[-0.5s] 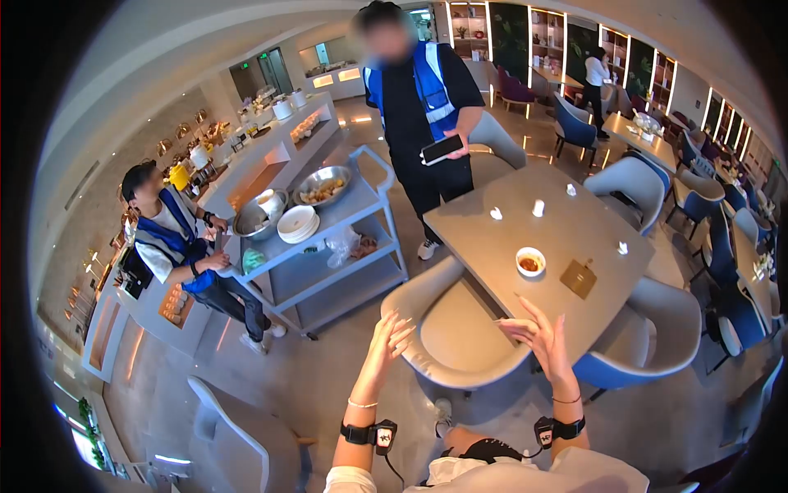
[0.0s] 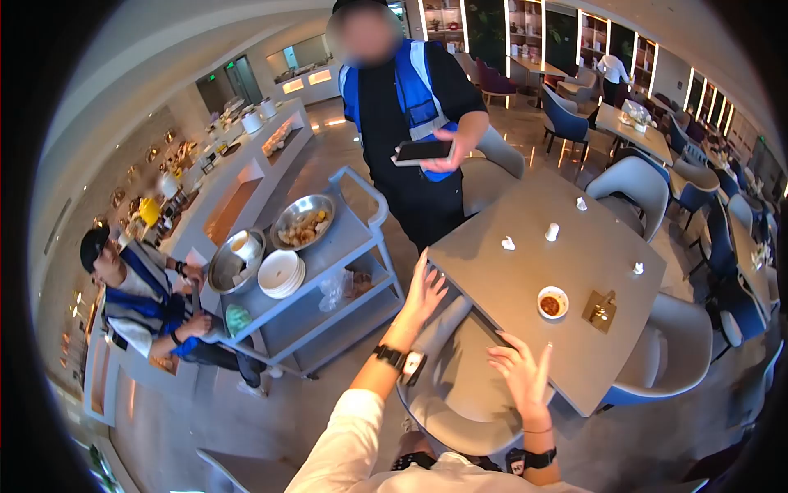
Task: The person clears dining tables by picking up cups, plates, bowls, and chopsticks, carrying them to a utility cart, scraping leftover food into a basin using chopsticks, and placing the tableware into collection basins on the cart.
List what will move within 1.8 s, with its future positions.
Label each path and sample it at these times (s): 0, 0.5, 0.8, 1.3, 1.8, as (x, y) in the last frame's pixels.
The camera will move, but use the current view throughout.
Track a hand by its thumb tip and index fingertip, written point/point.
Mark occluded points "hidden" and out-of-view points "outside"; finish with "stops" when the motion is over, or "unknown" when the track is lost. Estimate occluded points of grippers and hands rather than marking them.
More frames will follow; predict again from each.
left hand: (423, 258)/(425, 267) (369, 159)/(404, 159) (431, 237)/(469, 221) (513, 474)/(518, 476) outside
right hand: (553, 343)/(506, 337) (537, 346)/(510, 325) (600, 455)/(594, 420) unknown

